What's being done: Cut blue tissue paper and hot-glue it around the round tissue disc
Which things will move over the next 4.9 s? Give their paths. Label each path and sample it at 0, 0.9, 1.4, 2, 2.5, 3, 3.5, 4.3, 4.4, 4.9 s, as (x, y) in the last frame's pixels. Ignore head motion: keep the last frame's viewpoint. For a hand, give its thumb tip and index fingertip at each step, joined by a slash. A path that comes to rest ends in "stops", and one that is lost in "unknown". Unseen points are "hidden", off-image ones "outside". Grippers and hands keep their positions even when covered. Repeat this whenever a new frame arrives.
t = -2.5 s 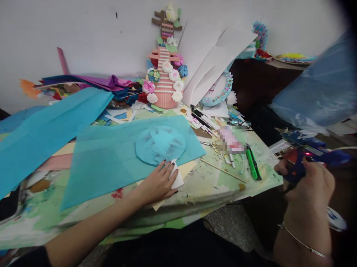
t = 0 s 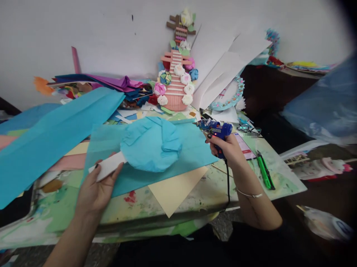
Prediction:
blue tissue-covered disc with white handle: (151, 145) (164, 150) (163, 155) (161, 155) (158, 153) stops
dark blue hot glue gun: (216, 129) (195, 132) (169, 135) (164, 132) (165, 132) (163, 132) (160, 130) (160, 132) (161, 131) (163, 130)
left hand: (102, 165)/(102, 162) (120, 164)/(126, 159) (134, 186)/(136, 177) (136, 187)/(136, 180) (128, 162)/(131, 153) (159, 138)/(163, 129) (156, 124)/(158, 124) (158, 127)/(159, 126) (158, 128)/(160, 126) (159, 126)/(163, 124)
right hand: (209, 138)/(210, 143) (191, 141)/(192, 141) (169, 144)/(171, 147) (162, 139)/(167, 142) (163, 142)/(168, 145) (164, 143)/(166, 146) (161, 142)/(166, 143) (160, 143)/(167, 144) (160, 143)/(167, 144) (162, 141)/(170, 142)

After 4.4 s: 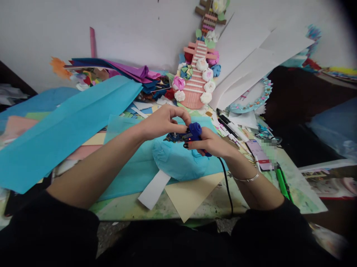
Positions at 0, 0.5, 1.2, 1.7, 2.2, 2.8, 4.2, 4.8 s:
dark blue hot glue gun: (189, 134) (190, 133) (189, 133) (187, 133) (188, 132) (189, 133) (195, 141) (194, 141)
left hand: (187, 130)/(188, 128) (188, 128)/(190, 126) (186, 128)/(187, 127) (186, 130)/(182, 129) (187, 128)/(185, 127) (190, 131)/(188, 128) (190, 136)/(192, 135) (194, 138)/(196, 137)
right hand: (186, 146)/(193, 148) (187, 145)/(195, 146) (185, 144)/(193, 145) (184, 144)/(193, 145) (185, 142)/(193, 144) (187, 142)/(193, 143) (188, 150)/(193, 151) (190, 152)/(195, 155)

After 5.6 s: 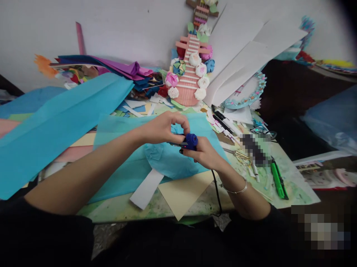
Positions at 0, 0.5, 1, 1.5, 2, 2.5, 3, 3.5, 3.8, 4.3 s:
blue tissue-covered disc with white handle: (172, 154) (172, 154) (172, 154) (171, 153) (171, 152) (170, 148) (171, 143) (163, 138) (159, 137) (160, 139)
dark blue hot glue gun: (187, 142) (187, 140) (195, 137) (187, 147) (193, 146) (194, 144) (204, 149) (209, 156) (193, 169) (198, 160)
left hand: (183, 138)/(186, 137) (182, 129)/(187, 124) (150, 139)/(146, 137) (158, 192)/(147, 177) (161, 181)/(155, 178) (159, 179)/(161, 170) (157, 184)/(159, 177) (152, 183)/(154, 179) stops
right hand: (181, 151)/(187, 152) (184, 150)/(183, 149) (191, 146)/(197, 150) (183, 154)/(185, 155) (187, 152)/(194, 155) (189, 153)/(195, 154) (197, 156)/(206, 161) (199, 164)/(210, 169) (191, 175)/(197, 176) (191, 167)/(201, 171)

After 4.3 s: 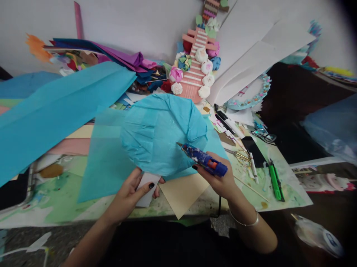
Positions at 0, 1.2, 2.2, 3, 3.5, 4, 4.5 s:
blue tissue-covered disc with white handle: (164, 135) (156, 135) (167, 153) stops
dark blue hot glue gun: (204, 159) (214, 156) (207, 139) (192, 143) (186, 135) (176, 127) (192, 128)
right hand: (195, 166)/(206, 170) (202, 163)/(204, 162) (201, 148)/(201, 147) (186, 155)/(192, 152) (182, 147)/(189, 145) (175, 137)/(179, 139) (192, 138)/(197, 138)

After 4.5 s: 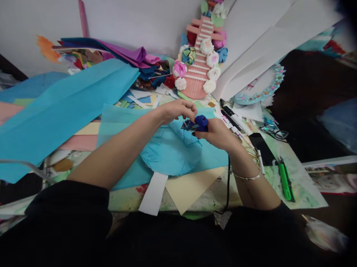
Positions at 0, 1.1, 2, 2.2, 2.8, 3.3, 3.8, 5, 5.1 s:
dark blue hot glue gun: (196, 125) (204, 169) (154, 121) (158, 117) (174, 108) (190, 111) (199, 118) (215, 146) (215, 148)
left hand: (194, 121)/(194, 117) (198, 169)/(196, 162) (152, 116)/(145, 117) (155, 112)/(150, 113) (172, 105)/(167, 103) (189, 108)/(183, 106) (196, 116)/(191, 113) (214, 145)/(207, 140) (215, 148)/(207, 143)
right hand: (195, 135)/(201, 135) (204, 180)/(210, 181) (156, 132)/(163, 133) (159, 128)/(165, 128) (175, 119)/(178, 119) (189, 121)/(193, 120) (199, 127)/(203, 126) (214, 155)/(219, 155) (214, 158)/(219, 158)

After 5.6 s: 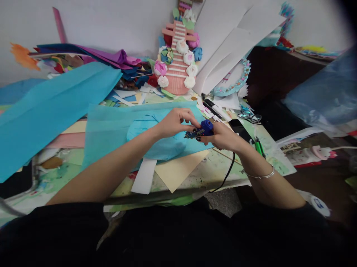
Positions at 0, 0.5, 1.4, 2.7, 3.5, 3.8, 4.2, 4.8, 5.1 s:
blue tissue-covered disc with white handle: (158, 144) (158, 144) (158, 144) (158, 144) (155, 139) (155, 139) (146, 128) (147, 113) (147, 113)
dark blue hot glue gun: (201, 130) (204, 128) (195, 144) (162, 142) (203, 134) (203, 134) (205, 132) (190, 143) (181, 147)
left hand: (198, 130)/(200, 129) (196, 127)/(200, 130) (174, 140)/(190, 140) (144, 136)/(159, 139) (155, 168)/(147, 169) (157, 165)/(151, 163) (153, 161)/(149, 157) (160, 156)/(157, 152) (159, 157)/(156, 152)
right hand: (200, 140)/(204, 141) (202, 137)/(205, 138) (194, 153)/(199, 154) (159, 152)/(169, 153) (205, 138)/(203, 140) (204, 139)/(204, 142) (208, 139)/(204, 143) (187, 151)/(189, 162) (180, 155)/(180, 161)

